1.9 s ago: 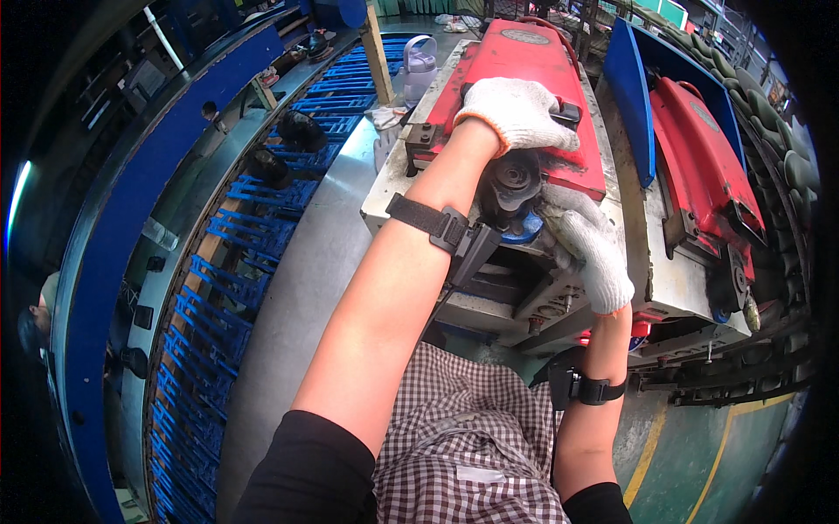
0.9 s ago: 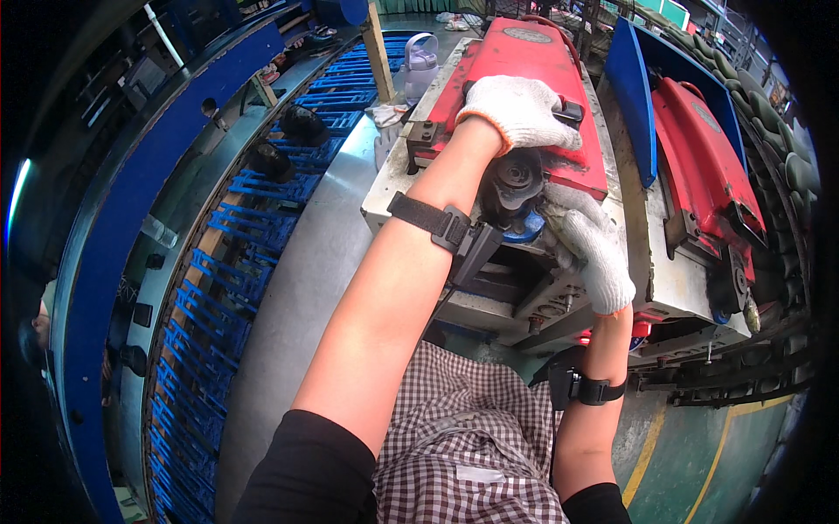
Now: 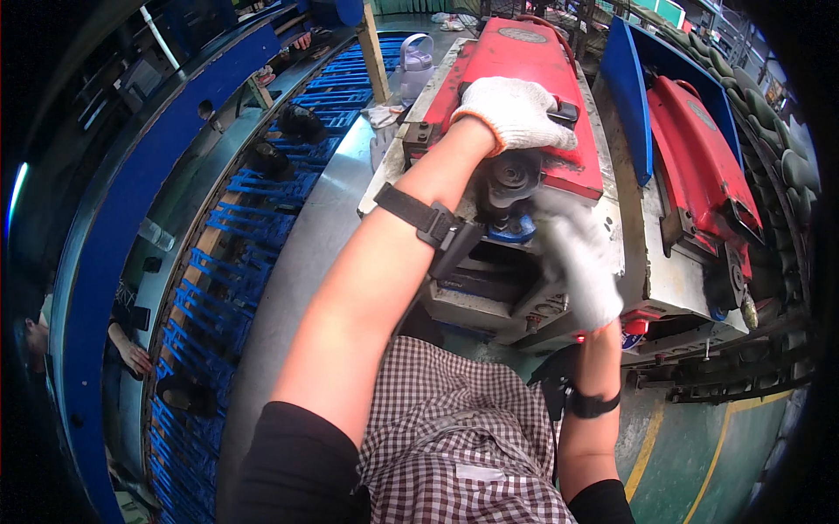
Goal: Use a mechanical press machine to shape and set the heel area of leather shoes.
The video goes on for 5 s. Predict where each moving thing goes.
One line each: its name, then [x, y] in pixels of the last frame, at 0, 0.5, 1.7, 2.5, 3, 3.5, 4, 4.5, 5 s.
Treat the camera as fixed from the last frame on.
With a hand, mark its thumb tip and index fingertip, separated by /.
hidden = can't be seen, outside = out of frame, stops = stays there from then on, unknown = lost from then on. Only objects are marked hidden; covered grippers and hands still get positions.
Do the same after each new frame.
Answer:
red press lid with black handle: [518, 94] [523, 83] outside stops
cam locking lever with taped handle: [531, 199] [483, 204] stops
black leather shoe on last: hidden hidden [461, 119] [297, 250] [250, 224] [252, 190] [258, 184] stops
black leather shoe on last: [187, 396] [187, 396] [187, 396] [187, 396] [187, 396] [187, 396] [191, 388] [203, 317] [309, 257]
left hand: [570, 147]/[542, 119] [556, 105]/[548, 80] [362, 107]/[400, 97] [279, 284]/[293, 247] [246, 201]/[240, 200] [271, 188]/[242, 191] [173, 373]/[157, 387] [193, 331]/[196, 307] [307, 273]/[289, 234]
right hand: [550, 217]/[535, 204] [459, 240]/[466, 190] [538, 131]/[509, 87] [382, 291]/[372, 243] [600, 216]/[597, 192] [604, 226]/[602, 204] [589, 214]/[586, 191] [585, 202]/[580, 181] [581, 192]/[575, 172]

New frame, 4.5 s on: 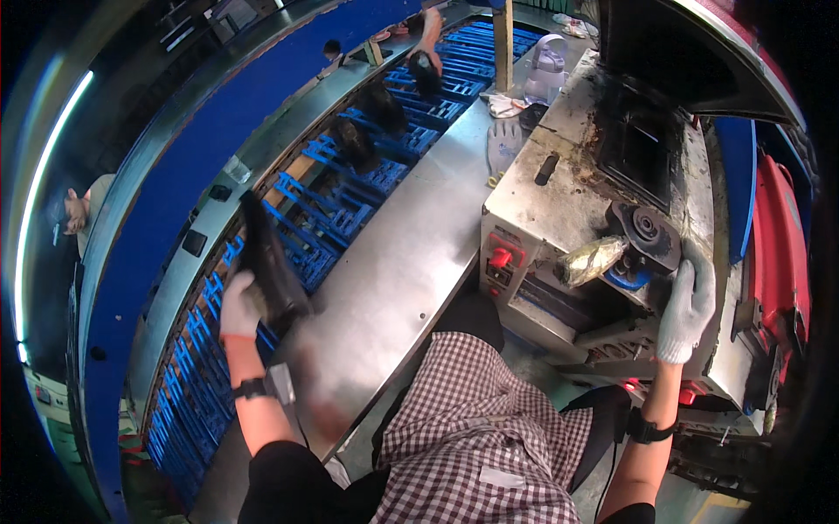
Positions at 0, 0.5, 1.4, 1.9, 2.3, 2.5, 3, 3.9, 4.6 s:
red press lid with black handle: [695, 55] [695, 55] [695, 55] [695, 55] [695, 55] [695, 55] [705, 50] [671, 136] [667, 135]
cam locking lever with taped handle: [617, 246] [617, 246] [617, 246] [617, 246] [617, 246] [617, 246] [617, 246] [626, 250] [655, 252]
black leather shoe on last: [270, 266] [405, 233] [647, 235] [642, 132] [647, 139] [642, 131] [642, 131] hidden hidden
left hand: [252, 275]/[260, 250] [395, 247]/[383, 201] [519, 353]/[529, 254] [563, 293]/[570, 278] [574, 323]/[579, 312] [565, 342]/[576, 326] unknown
right hand: [686, 264]/[688, 242] [687, 254]/[687, 232] [733, 232]/[679, 193] [628, 120]/[655, 111] [628, 122]/[658, 119] [663, 128]/[680, 122] [572, 303]/[557, 299] [618, 264]/[594, 254] [652, 271]/[670, 245]

